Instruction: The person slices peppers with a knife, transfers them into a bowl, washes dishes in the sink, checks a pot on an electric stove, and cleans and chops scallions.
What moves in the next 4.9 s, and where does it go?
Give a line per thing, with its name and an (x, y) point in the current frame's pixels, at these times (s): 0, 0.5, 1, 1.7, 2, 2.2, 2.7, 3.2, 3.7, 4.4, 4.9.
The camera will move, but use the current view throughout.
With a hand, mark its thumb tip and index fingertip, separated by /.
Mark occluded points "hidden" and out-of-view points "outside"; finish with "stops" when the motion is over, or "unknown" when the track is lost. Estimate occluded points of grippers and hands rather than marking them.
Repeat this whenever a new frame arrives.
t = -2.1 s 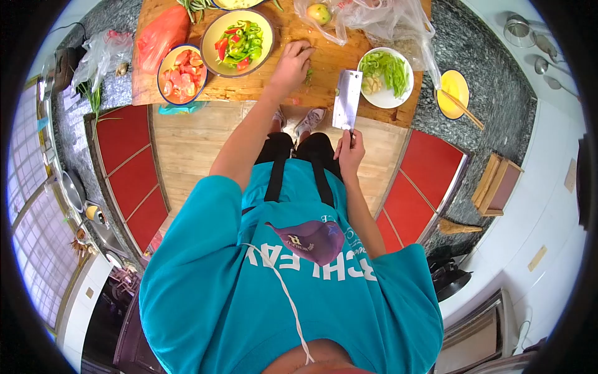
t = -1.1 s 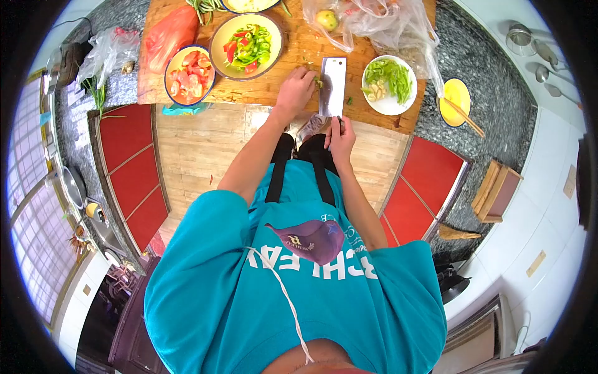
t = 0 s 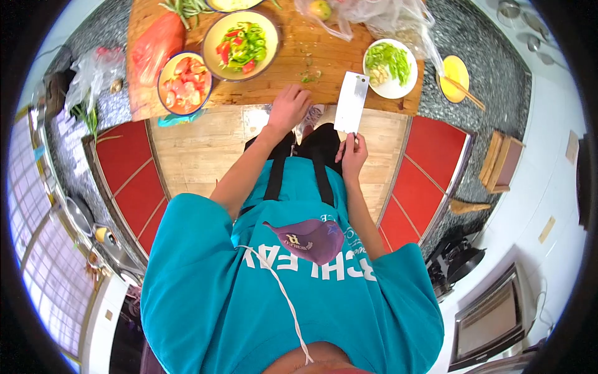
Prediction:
steel cleaver with black handle: (350, 106) (364, 123) (339, 100) (326, 87) (318, 80) (337, 87) (327, 90) (322, 88) (319, 86) (203, 173) (165, 251)
left hand: (309, 101)/(308, 93) (303, 78)/(305, 72) (320, 79)/(317, 69) (280, 74)/(275, 71) (250, 65)/(247, 58) (297, 77)/(298, 65) (309, 85)/(313, 74) (317, 81)/(312, 63) (324, 88)/(323, 69) (202, 168)/(188, 163) (162, 249)/(156, 249)
right hand: (350, 135)/(347, 133) (360, 149)/(355, 148) (337, 127)/(332, 127) (329, 118)/(325, 120) (325, 110)/(321, 114) (337, 114)/(333, 117) (329, 117)/(325, 119) (315, 116)/(312, 121) (315, 117)/(313, 119) (230, 182)/(235, 184) (177, 252)/(178, 251)

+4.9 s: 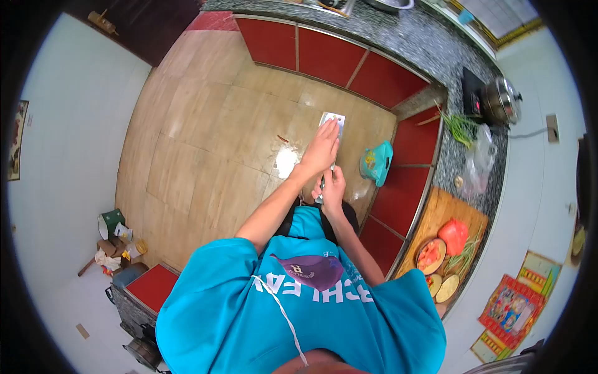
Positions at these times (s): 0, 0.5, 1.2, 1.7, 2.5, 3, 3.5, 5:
steel cleaver with black handle: (330, 140) (296, 40) outside outside (355, 16) (361, 14) stops
left hand: (337, 140)/(337, 125) (295, 32)/(294, 25) outside outside outside outside outside outside
right hand: (326, 167)/(326, 169) (293, 47)/(293, 50) outside outside (345, 13)/(350, 14) (353, 14)/(359, 10) outside outside

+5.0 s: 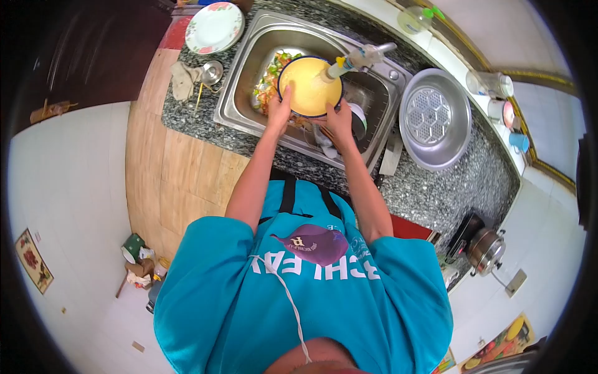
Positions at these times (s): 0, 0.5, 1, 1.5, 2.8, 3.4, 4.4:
empty yellow enamel bowl with blue rim: (309, 86) (314, 92) (308, 89) (308, 83) (393, 266) (407, 284) (413, 285)
left hand: (286, 88)/(287, 86) (307, 72)/(313, 71) (288, 85)/(294, 83) (283, 80)/(293, 79) (397, 263)/(393, 259) (410, 282)/(409, 279) (365, 252)/(368, 249)
right hand: (328, 102)/(331, 94) (329, 111)/(331, 107) (328, 103)/(327, 96) (350, 77)/(353, 64) (381, 280)/(381, 280) (398, 291)/(397, 291) (367, 265)/(367, 263)

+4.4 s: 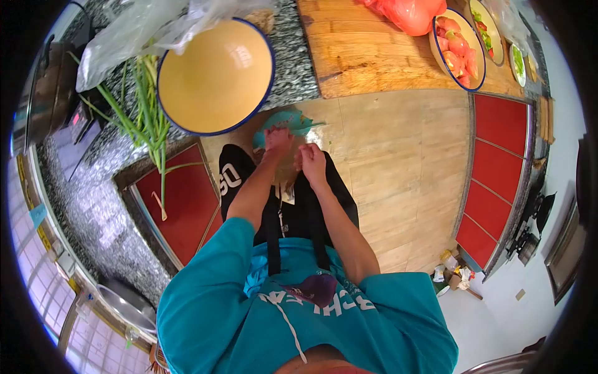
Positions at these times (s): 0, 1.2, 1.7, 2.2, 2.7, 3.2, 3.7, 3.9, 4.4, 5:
teal plastic food bag: (285, 125) (285, 125) (285, 125) (292, 125) (269, 153) (269, 212) (317, 184) (328, 169) (371, 130) (331, 166)
left hand: (293, 138)/(287, 131) (284, 176)/(282, 173) (274, 177)/(255, 162) (275, 139)/(266, 130) (271, 169)/(266, 170) (264, 284)/(272, 280) (335, 336)/(354, 316) (400, 324)/(408, 305) (516, 275)/(497, 285) (361, 236)/(352, 225)
right hand: (302, 146)/(299, 149) (294, 172)/(294, 167) (283, 174)/(284, 167) (287, 145)/(283, 149) (306, 165)/(300, 169) (309, 199)/(294, 201) (357, 177)/(327, 186) (377, 157)/(349, 168) (386, 131)/(370, 141) (370, 179)/(364, 183)

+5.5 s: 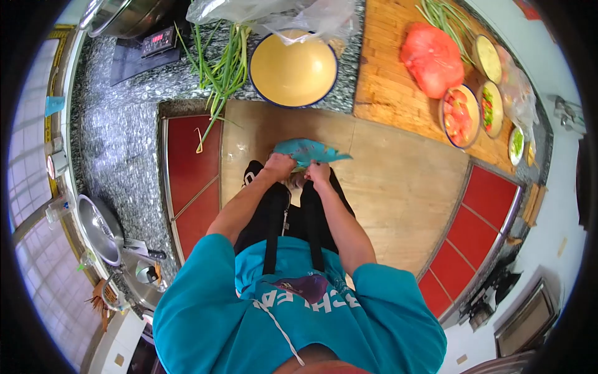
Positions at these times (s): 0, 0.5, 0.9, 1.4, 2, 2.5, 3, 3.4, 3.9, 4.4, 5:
teal plastic food bag: (307, 152) (296, 135) (265, 124) stops
steel pot lid with black knob: (97, 11) (97, 11) (97, 11) (97, 11) (97, 11) (97, 11) outside hidden outside outside outside
left hand: (289, 170)/(288, 169) (282, 148)/(282, 148) (268, 151)/(267, 148) (190, 83)/(188, 72) (157, 70)/(152, 47) (119, 51)/(122, 46) (101, 39)/(105, 33) (102, 44)/(105, 40) (113, 43)/(118, 37) (117, 56)/(121, 49) (158, 71)/(156, 43)
right hand: (311, 158)/(310, 161) (297, 140)/(297, 141) (270, 151)/(274, 156) (204, 76)/(204, 67) (161, 63)/(157, 44) (100, 32)/(106, 32) unknown

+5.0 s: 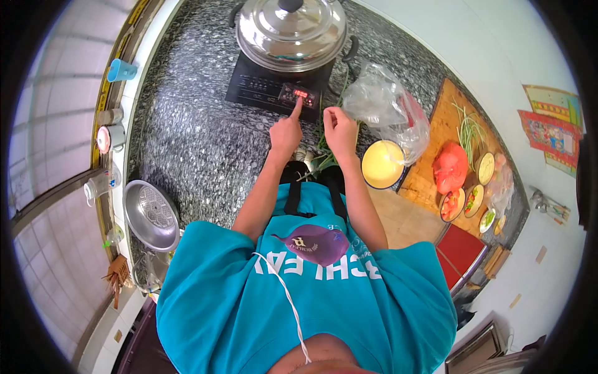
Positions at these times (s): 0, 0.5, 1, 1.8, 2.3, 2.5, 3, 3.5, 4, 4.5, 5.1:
bunch of scallions with roots: (326, 150) (326, 150) (347, 135) (385, 152) (417, 152) (422, 157) (400, 160) (306, 132) (273, 143) (252, 143) (307, 138)
left hand: (294, 123)/(300, 98) (294, 119)/(299, 100) (335, 127)/(334, 120) (342, 119)/(336, 126) (354, 115)/(351, 113) (353, 112)/(350, 109) (364, 118)/(365, 113) (313, 115)/(316, 122) (279, 123)/(283, 132) (258, 125)/(258, 130) (316, 129)/(317, 136)
right hand: (327, 112)/(327, 114) (347, 134)/(358, 126) (348, 128)/(353, 132) (381, 143)/(381, 142) (413, 133)/(411, 131) (424, 131)/(422, 127) (393, 143)/(386, 140) (346, 153)/(347, 151) (326, 139)/(333, 133) (335, 134)/(338, 137) (348, 128)/(357, 127)

